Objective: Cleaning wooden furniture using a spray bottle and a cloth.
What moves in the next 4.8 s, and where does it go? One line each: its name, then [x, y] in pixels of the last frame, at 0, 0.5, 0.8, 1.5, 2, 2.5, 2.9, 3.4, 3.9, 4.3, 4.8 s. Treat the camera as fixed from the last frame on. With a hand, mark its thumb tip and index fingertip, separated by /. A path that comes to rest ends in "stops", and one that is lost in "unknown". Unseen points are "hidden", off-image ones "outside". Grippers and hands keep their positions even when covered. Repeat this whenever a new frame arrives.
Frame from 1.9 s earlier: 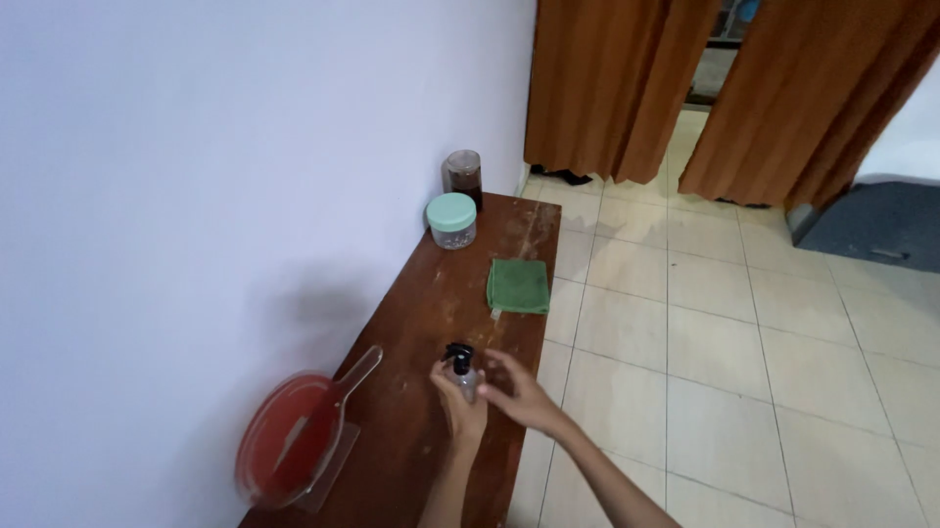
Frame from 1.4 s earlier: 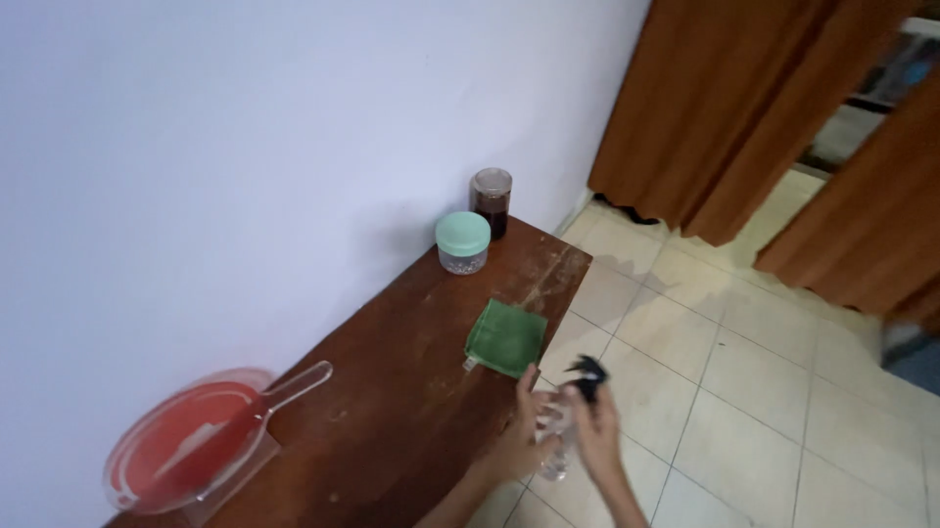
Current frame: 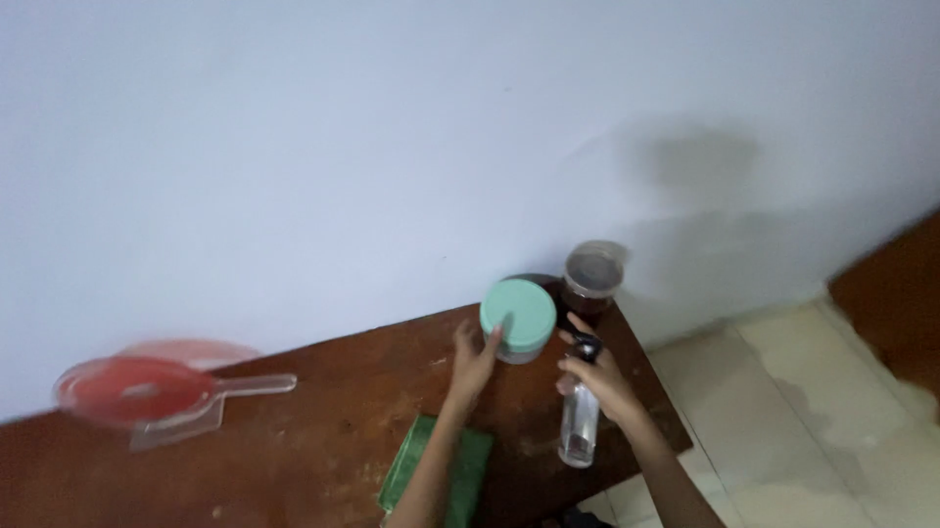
clear spray bottle with black nozzle: [582, 408] [531, 431] [414, 479] [601, 411] [716, 380] [692, 342] [663, 355] [685, 385] [708, 422] [704, 438] outside
round container with mint green lid: [517, 318] [469, 344] [335, 413] [312, 422] stops
tall clear jar with dark contents: [592, 282] [592, 282] [592, 282] [592, 282] [626, 279] [478, 328] outside [252, 523] [255, 508] stops
left hand: [497, 331]/[472, 319] [449, 335]/[426, 341] [294, 409]/[296, 417] [395, 353]/[360, 358] [661, 293]/[604, 260] [526, 336]/[447, 313] [313, 510]/outside [302, 501]/outside unknown
right hand: [568, 362]/[575, 321] [497, 393]/[501, 384] [368, 462]/[370, 434] [568, 372]/[566, 362] [694, 339]/[692, 339] [691, 304]/[691, 306] [665, 292]/[662, 299] [685, 335]/[686, 335] [673, 340]/[669, 357] [664, 348]/[666, 367] [704, 430]/[719, 478]

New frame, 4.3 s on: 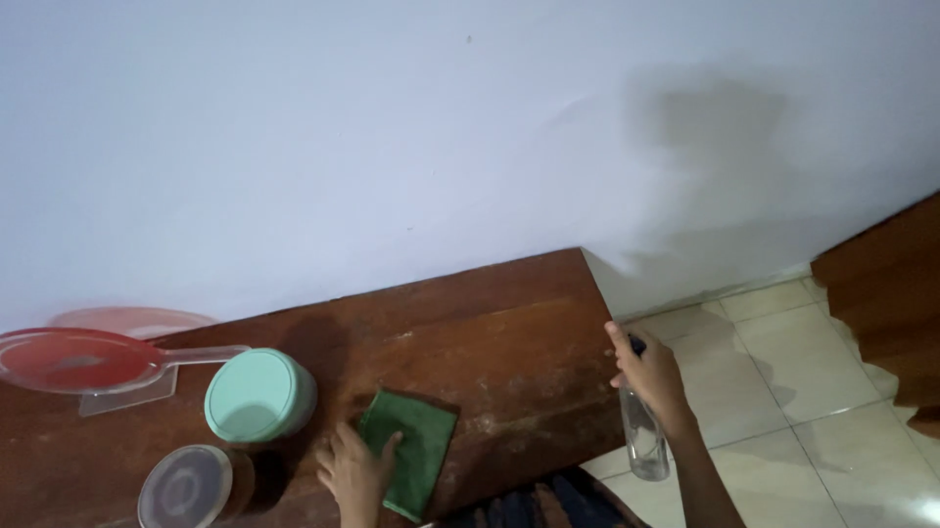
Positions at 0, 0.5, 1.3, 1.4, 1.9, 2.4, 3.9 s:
clear spray bottle with black nozzle: [642, 417] [675, 508] [588, 486] [593, 524] [482, 397] [324, 475] [341, 460]
green cloth: [407, 449] [400, 452] [306, 516] [298, 526] outside outside [438, 389]
left hand: [398, 436]/[342, 430] [380, 446]/[368, 428] outside/[259, 475] outside/[246, 487] outside/[233, 505] outside/[239, 488] unknown
right hand: [611, 327]/[613, 346] [645, 407]/[657, 453] [515, 408]/[541, 423] [514, 440]/[536, 438] [432, 318]/[458, 343] [283, 425]/[294, 426] [386, 412]/[393, 364]

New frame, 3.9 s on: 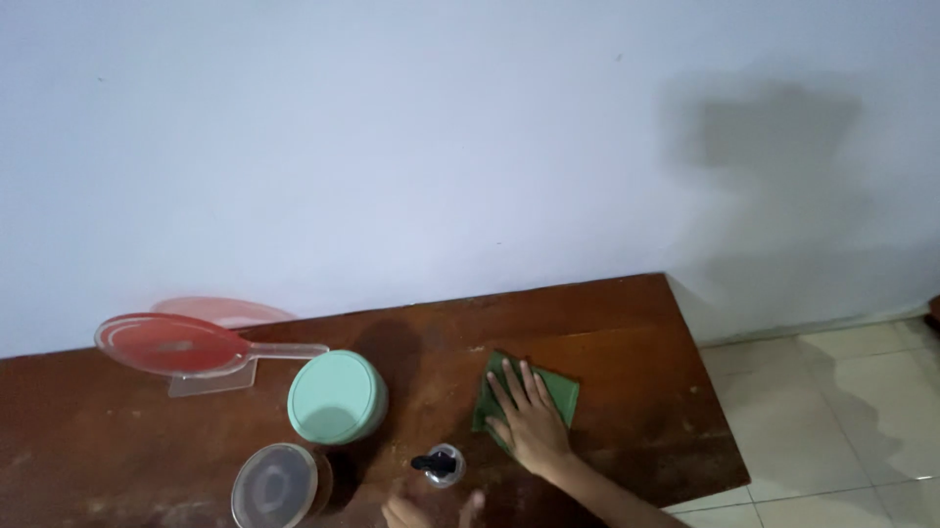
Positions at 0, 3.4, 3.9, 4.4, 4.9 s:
clear spray bottle with black nozzle: [441, 465] [479, 497] [547, 514] outside outside
green cloth: [526, 402] [670, 398] [681, 444] [663, 441] [653, 452]
right hand: [484, 421]/[494, 373] [666, 384]/[684, 388] [644, 484]/[633, 434] [658, 491]/[624, 453] [658, 504]/[618, 473]

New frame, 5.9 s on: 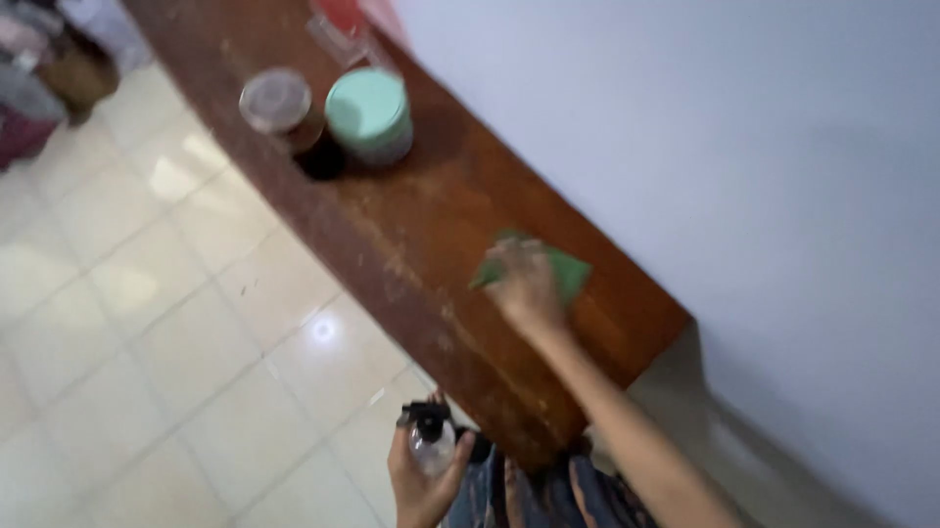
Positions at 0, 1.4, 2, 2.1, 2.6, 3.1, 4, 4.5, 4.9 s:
clear spray bottle with black nozzle: [430, 439] [373, 447] [310, 415] [317, 413] [321, 404] [323, 404] [540, 340] [597, 362] [620, 371]
green cloth: [532, 274] [476, 353] [482, 326] [487, 279] [481, 297] [487, 319] [397, 275] [416, 363] [340, 280]
left hand: [465, 432]/[432, 399] [398, 438]/[374, 416] [347, 407]/[293, 367] [347, 405]/[287, 367] [341, 396]/[306, 364] [350, 397]/[321, 374] [422, 268]/[368, 266] [451, 343]/[420, 315] [354, 255]/[315, 253]
right hand: [501, 285]/[497, 245] [462, 383]/[429, 352] [469, 346]/[438, 327] [453, 284]/[446, 250] [455, 313]/[439, 280] [469, 333]/[446, 313] [532, 331]/[540, 302] [590, 349]/[599, 317] [611, 359]/[619, 325]

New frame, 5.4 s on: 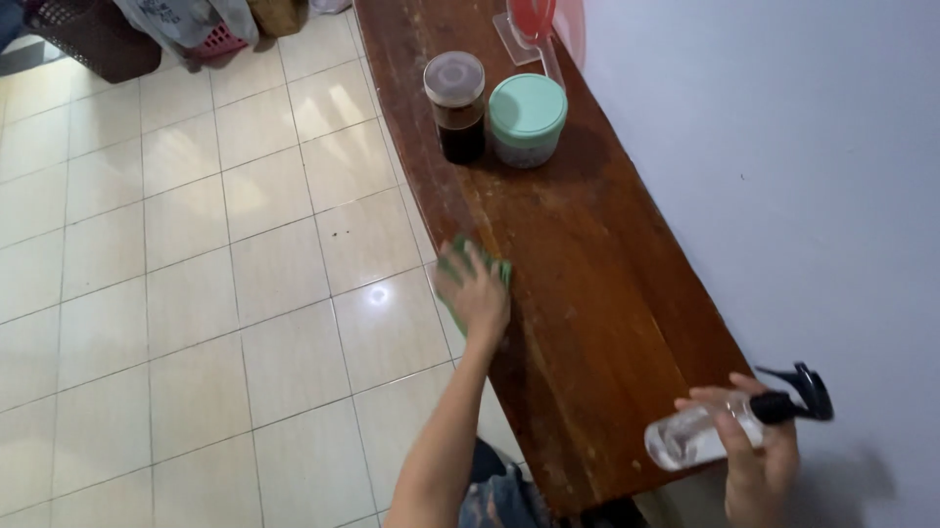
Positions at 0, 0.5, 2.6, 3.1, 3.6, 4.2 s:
clear spray bottle with black nozzle: [727, 425] [717, 441] hidden hidden [655, 454] [614, 459]
green cloth: [472, 283] [462, 279] [615, 275] [587, 217] [464, 227] [479, 233]
left hand: [496, 264]/[465, 244] [486, 280]/[471, 253] [657, 259]/[662, 227] [626, 196]/[630, 167] [505, 205]/[503, 177] [508, 225]/[511, 195]

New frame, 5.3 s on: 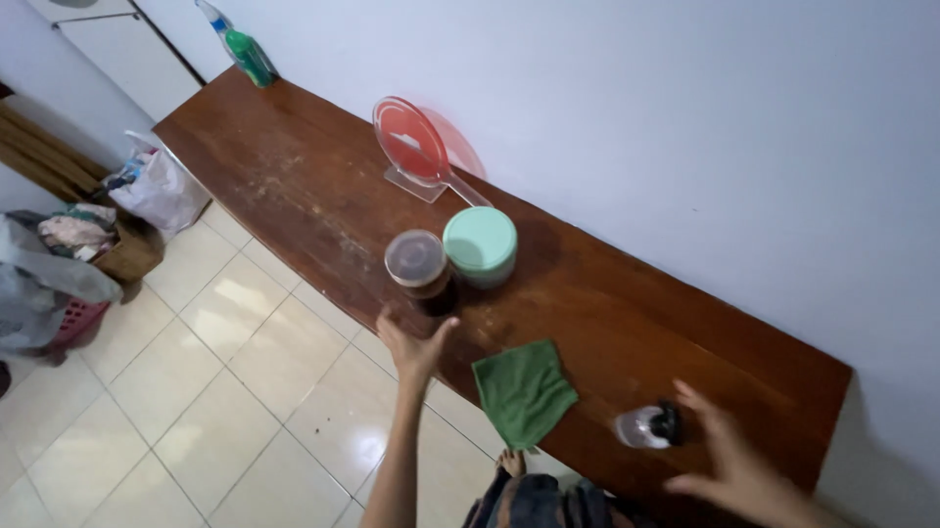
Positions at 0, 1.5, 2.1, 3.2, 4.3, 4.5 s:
round container with mint green lid: [480, 245] [480, 245] [480, 245] [650, 281] [674, 294] [677, 302]
tall clear jar with dark contents: [421, 270] [843, 355] [825, 336] stops
left hand: [453, 321]/[405, 307] [815, 396]/[835, 330] [600, 230]/[592, 212] [625, 242]/[624, 251] [675, 328]/[646, 268] [679, 342]/[648, 273]
right hand: [674, 466]/[686, 390] [808, 366]/[897, 339] [899, 323]/[913, 317] [688, 282]/[686, 288] [621, 320]/[681, 267] [644, 338]/[697, 286]

